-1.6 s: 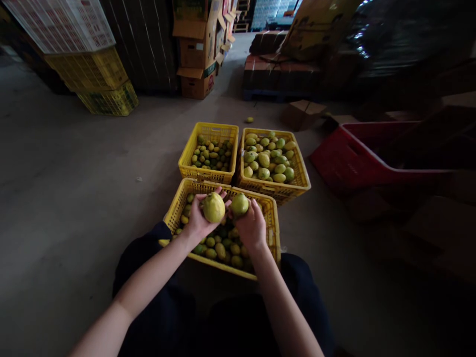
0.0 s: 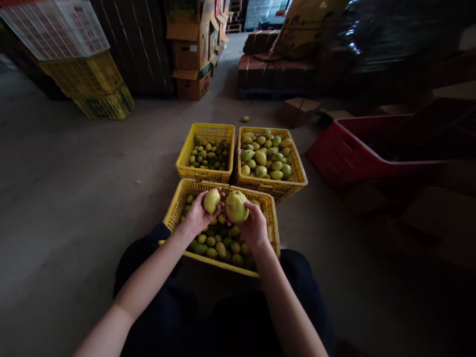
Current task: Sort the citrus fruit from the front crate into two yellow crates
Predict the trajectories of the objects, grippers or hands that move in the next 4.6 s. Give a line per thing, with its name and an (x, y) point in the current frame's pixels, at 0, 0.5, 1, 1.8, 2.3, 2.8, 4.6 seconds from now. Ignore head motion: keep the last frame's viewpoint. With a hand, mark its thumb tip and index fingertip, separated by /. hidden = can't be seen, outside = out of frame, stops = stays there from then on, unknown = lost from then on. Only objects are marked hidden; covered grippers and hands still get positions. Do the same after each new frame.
large yellow-green lemon: (237, 206) (239, 212) (237, 208) (241, 201) (264, 205) (258, 209) hidden
small yellow-green lemon: (212, 200) (208, 206) (209, 204) (221, 198) (229, 249) hidden hidden
left hand: (209, 192)/(218, 187) (209, 194)/(215, 197) (206, 197)/(216, 194) (228, 206)/(222, 190) (231, 277)/(236, 263) (198, 191)/(189, 181) unknown
right hand: (244, 202)/(236, 196) (242, 199)/(238, 200) (242, 196)/(234, 199) (231, 206)/(246, 194) (276, 194)/(269, 194) (264, 196)/(260, 197) (234, 241)/(233, 233)

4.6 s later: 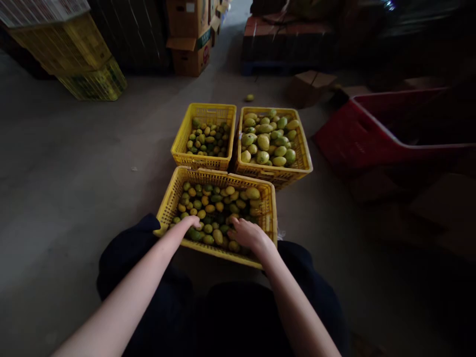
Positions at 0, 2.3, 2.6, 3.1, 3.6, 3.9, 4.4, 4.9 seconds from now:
small yellow lemon with dark spot: hidden (191, 189) (204, 190) (206, 188) (205, 191) (205, 190) (212, 190) (209, 184)
large pale yellow lemon: hidden (219, 235) (230, 183) (232, 186) (227, 192) (228, 190) (232, 186) (234, 187)
right hand: (231, 232)/(231, 222) (210, 227)/(213, 222) (225, 190)/(231, 177) (232, 185)/(230, 181) (224, 194)/(223, 182) (225, 191)/(222, 182) (232, 190)/(234, 177) (223, 198)/(238, 179)

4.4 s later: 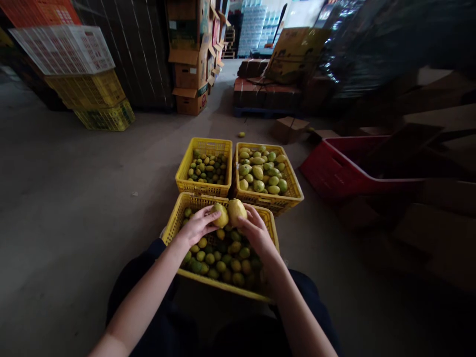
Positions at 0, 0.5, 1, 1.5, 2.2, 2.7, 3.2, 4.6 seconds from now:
small yellow lemon with dark spot: (219, 215) (218, 210) (217, 213) (210, 202) (220, 206) (220, 207) (222, 202) (208, 214)
large pale yellow lemon: (237, 212) (239, 213) (235, 219) (248, 211) (246, 206) (243, 212) (246, 209) (247, 220)
left hand: (222, 212)/(221, 208) (226, 224)/(221, 201) (215, 200)/(220, 209) (220, 213)/(213, 193) (214, 202)/(214, 201) (223, 213)/(222, 207) (216, 206)/(218, 199) (205, 202)/(215, 200)
right hand: (238, 216)/(238, 204) (230, 224)/(242, 206) (241, 212)/(236, 214) (236, 217)/(259, 204) (252, 212)/(253, 204) (246, 216)/(241, 207) (255, 209)/(248, 201) (254, 209)/(246, 209)

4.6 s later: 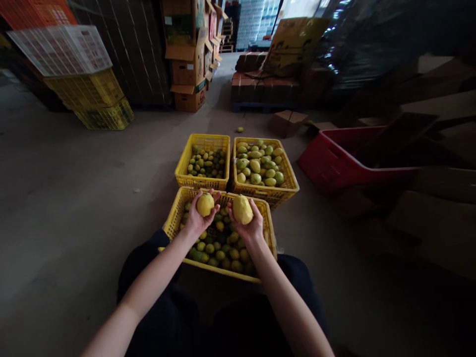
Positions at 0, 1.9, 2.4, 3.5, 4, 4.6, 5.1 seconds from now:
large pale yellow lemon: (242, 209) (227, 230) hidden hidden hidden hidden hidden
oval green lemon: hidden hidden hidden hidden hidden (245, 210) (271, 213)
left hand: (202, 193)/(212, 191) (202, 198)/(207, 199) (206, 199)/(210, 201) (207, 230)/(207, 229) (216, 225)/(209, 222) (214, 196)/(213, 198) unknown
right hand: (248, 198)/(240, 198) (228, 219)/(227, 218) (252, 201)/(250, 198) (257, 207)/(251, 199) (263, 208)/(260, 202) (245, 200)/(242, 200) (275, 203)/(269, 203)

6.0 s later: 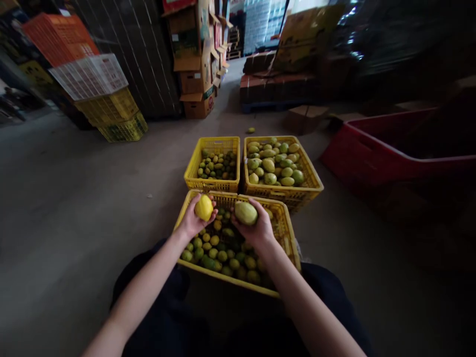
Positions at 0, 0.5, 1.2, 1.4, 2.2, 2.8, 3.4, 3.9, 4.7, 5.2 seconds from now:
oval green lemon: (246, 212) (233, 213) (239, 208) (238, 211) (228, 210) (211, 208) (211, 221) (213, 214) stops
bright yellow lemon: (204, 207) (204, 212) (206, 217) (201, 213) (221, 226) (233, 223) (241, 231) (236, 216) (247, 224) (246, 210)
left hand: (200, 194)/(210, 197) (196, 196)/(211, 193) (201, 202)/(209, 198) (190, 197)/(201, 195) (219, 212)/(224, 202) (205, 202)/(214, 203) (206, 210)/(214, 205) (207, 207)/(212, 203) stops
right hand: (246, 199)/(244, 201) (242, 209)/(238, 200) (245, 202)/(240, 201) (246, 198)/(235, 204) (227, 208)/(229, 208) (225, 220)/(227, 210) (237, 226)/(234, 221) (243, 209)/(237, 205) (245, 215)/(245, 209) (252, 206)/(245, 202)

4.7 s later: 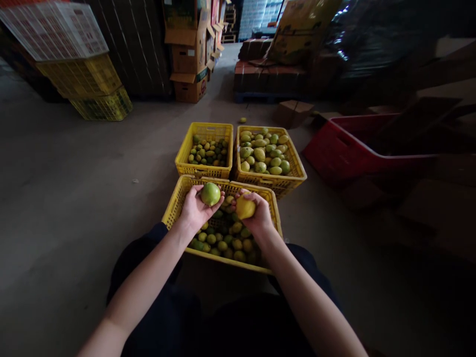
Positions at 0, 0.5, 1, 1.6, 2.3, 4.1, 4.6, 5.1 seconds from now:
bright yellow lemon: (245, 206) (244, 194) (243, 189) (235, 191) (246, 196) hidden (273, 151) (273, 151)
left hand: (205, 186)/(211, 181) (204, 188)/(209, 185) (204, 187)/(211, 184) (209, 190)/(217, 176) (206, 188)/(213, 180) (196, 186)/(199, 188) (205, 216)/(202, 214) (199, 224)/(198, 224)
right hand: (244, 197)/(244, 192) (250, 190)/(243, 186) (249, 182)/(243, 184) (241, 193)/(241, 186) (257, 189)/(250, 181) (274, 177)/(267, 176) (250, 213)/(248, 209) (269, 220)/(261, 213)

